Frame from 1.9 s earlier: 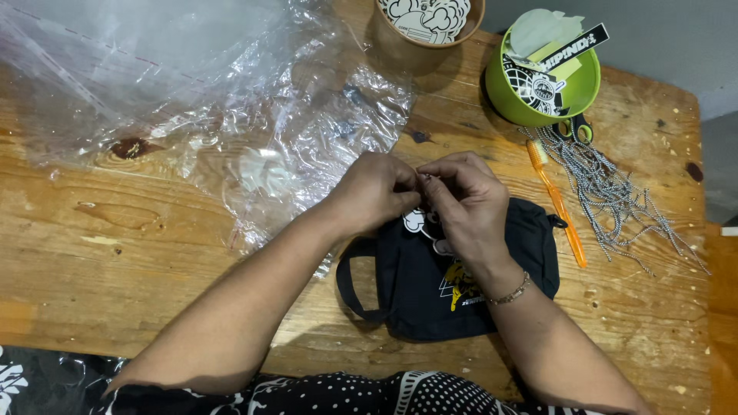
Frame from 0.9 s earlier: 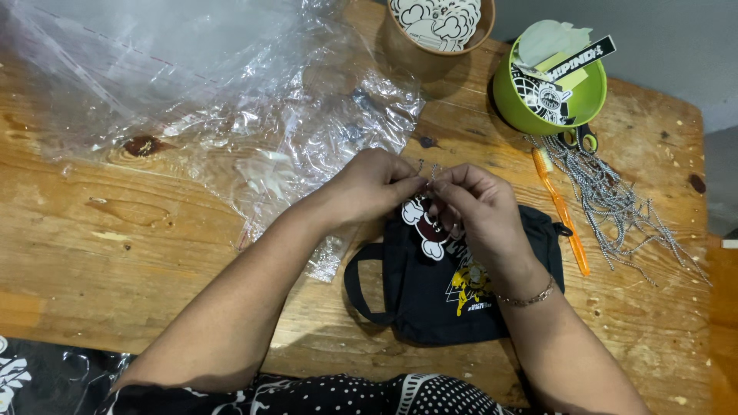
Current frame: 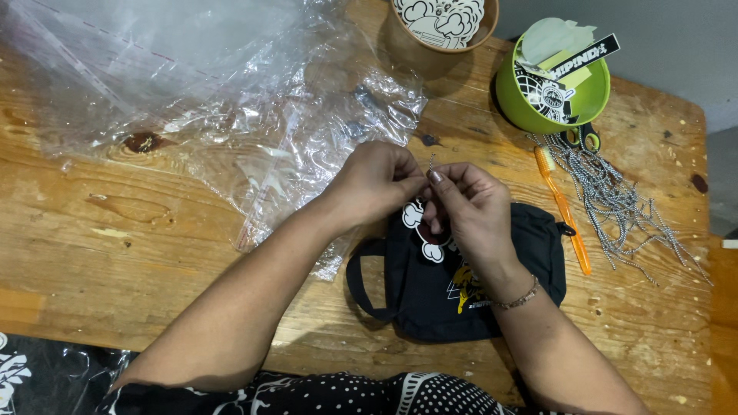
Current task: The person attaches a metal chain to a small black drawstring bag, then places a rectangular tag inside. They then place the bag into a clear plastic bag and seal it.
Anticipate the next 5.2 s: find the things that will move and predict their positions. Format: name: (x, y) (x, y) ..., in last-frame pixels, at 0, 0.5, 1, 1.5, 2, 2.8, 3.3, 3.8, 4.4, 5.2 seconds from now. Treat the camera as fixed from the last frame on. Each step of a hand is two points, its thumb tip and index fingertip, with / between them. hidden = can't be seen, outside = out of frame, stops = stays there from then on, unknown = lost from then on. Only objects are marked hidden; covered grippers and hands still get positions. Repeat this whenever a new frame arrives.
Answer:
left hand: (425, 185)/(421, 188) (423, 175)/(418, 177) (426, 174)/(419, 180) (418, 181)/(419, 174) (417, 201)/(422, 199) (417, 200)/(424, 180) (421, 186)/(431, 182) (416, 189)/(414, 192) (419, 196)/(420, 193) (418, 197)/(422, 192)
right hand: (434, 178)/(429, 179) (424, 186)/(418, 188) (419, 188)/(420, 192) (427, 181)/(425, 182) (428, 187)/(431, 183) (423, 192)/(417, 188) (420, 188)/(416, 190) (426, 188)/(420, 187) (427, 185)/(427, 177) (429, 185)/(428, 178)

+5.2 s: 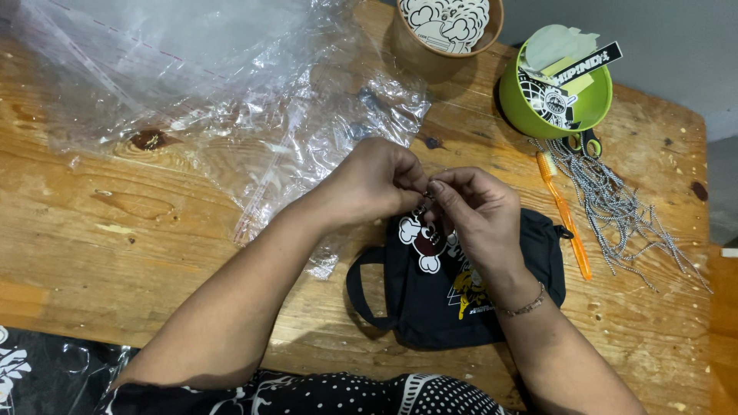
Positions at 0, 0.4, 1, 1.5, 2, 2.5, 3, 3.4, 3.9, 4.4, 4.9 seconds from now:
left hand: (423, 200)/(426, 195) (421, 198)/(425, 194) (422, 207)/(430, 201) (422, 210)/(425, 209) (413, 200)/(410, 212) (417, 195)/(414, 201) (419, 193)/(414, 199) (416, 193)/(411, 198) (415, 190)/(410, 197) (411, 183)/(407, 189) (411, 186)/(403, 199)
right hand: (434, 188)/(433, 181) (434, 186)/(431, 185) (431, 184)/(426, 186) (433, 184)/(430, 185) (424, 203)/(438, 182) (416, 205)/(419, 205) (418, 200)/(417, 206) (423, 204)/(429, 211) (426, 216)/(434, 223) (424, 206)/(430, 210) (422, 196)/(423, 189)

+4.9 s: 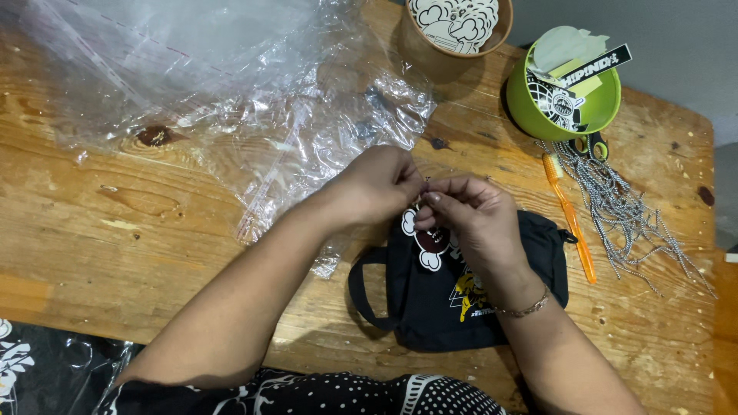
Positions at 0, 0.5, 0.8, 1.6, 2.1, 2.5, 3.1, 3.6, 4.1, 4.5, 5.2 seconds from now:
skull and crossbones hang tag: (430, 239) (429, 243) (429, 239) (430, 247) (426, 250) (426, 249) (429, 244) (429, 247) (429, 249) (432, 251) (433, 254)
short metal ball chain: (423, 194) (426, 196) (428, 198) (432, 202) (429, 201) (430, 201) (430, 204) (427, 203) (430, 202) (432, 206) (424, 211)
left hand: (417, 185)/(409, 198) (443, 186)/(438, 184) (429, 195)/(426, 198) (429, 211)/(436, 190) (432, 194)/(438, 194) (434, 189)/(432, 194) (424, 180)/(423, 187) (430, 213)/(430, 195) (428, 206)/(430, 190) (434, 207)/(436, 187) (422, 219)/(442, 191)
right hand: (428, 195)/(428, 188) (426, 198)/(427, 195) (434, 194)/(433, 191) (432, 205)/(445, 198) (435, 192)/(428, 194) (435, 194)/(429, 199) (439, 214)/(441, 210) (443, 191)/(438, 187) (417, 228)/(419, 217) (415, 227)/(422, 218) (422, 224)/(427, 220)

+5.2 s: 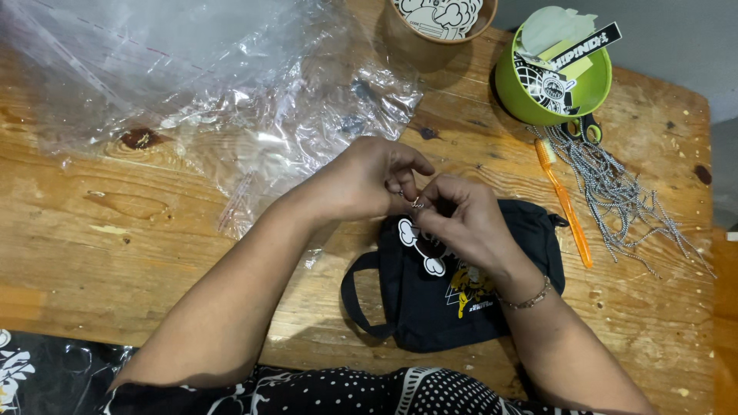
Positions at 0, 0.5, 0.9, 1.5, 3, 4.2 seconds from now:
skull and crossbones hang tag: (426, 246) (424, 240) (425, 240) (428, 234) (435, 231) (428, 262)
short metal ball chain: (415, 203) (424, 195) (422, 199) (426, 195) (431, 191) (432, 228)
left hand: (412, 210)/(432, 181) (427, 196)/(428, 165) (425, 196)/(426, 161) (426, 201)/(424, 152) (433, 203)/(429, 192) (425, 226)/(430, 225)
right hand: (414, 216)/(418, 212) (410, 215)/(411, 201) (418, 212)/(417, 199) (433, 200)/(431, 196) (435, 196)/(435, 198) (435, 236)/(436, 232)

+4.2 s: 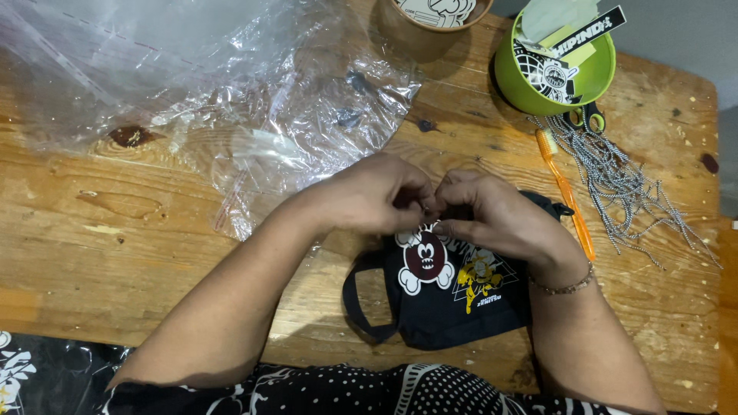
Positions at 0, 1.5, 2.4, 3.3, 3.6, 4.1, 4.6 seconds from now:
black zip pouch with yellow print: (467, 272) (478, 257) (474, 258) (459, 228) (458, 222) stops
skull and crossbones hang tag: (426, 257) (447, 257) (442, 239) (451, 193) (453, 184) (448, 170) (450, 171)
left hand: (422, 221)/(427, 219) (396, 231)/(405, 209) (424, 210)/(425, 186) (447, 230)/(449, 172) (441, 227)/(450, 167) (445, 232)/(448, 176) (437, 216)/(442, 196)
right hand: (432, 231)/(433, 226) (430, 229)/(439, 231) (464, 202)/(463, 189) (455, 207)/(463, 168) (450, 206)/(463, 163) (444, 216)/(466, 175) (488, 212)/(483, 204)

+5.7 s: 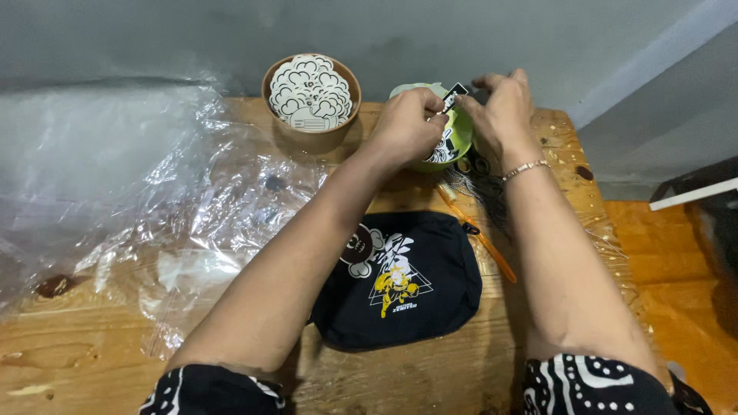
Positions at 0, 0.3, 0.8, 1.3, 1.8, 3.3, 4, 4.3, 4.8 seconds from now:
black rectangular tag with white lettering: (452, 98) (447, 99) (454, 162) (415, 300) (407, 270) (436, 303) (381, 327) (391, 331) (386, 335)
left hand: (444, 118)/(445, 109) (443, 118)/(440, 106) (444, 178)/(460, 159) (414, 270)/(414, 267) (386, 247)/(387, 246) (402, 313)/(406, 310) (353, 345)/(352, 333) (358, 344)/(359, 345) (370, 381)/(360, 351)
right hand: (455, 98)/(471, 84) (461, 91)/(467, 92) (476, 152)/(486, 149) (424, 256)/(424, 257) (418, 276)/(414, 285) (459, 313)/(462, 300) (400, 328)/(415, 333) (413, 340)/(416, 317) (400, 347)/(403, 339)

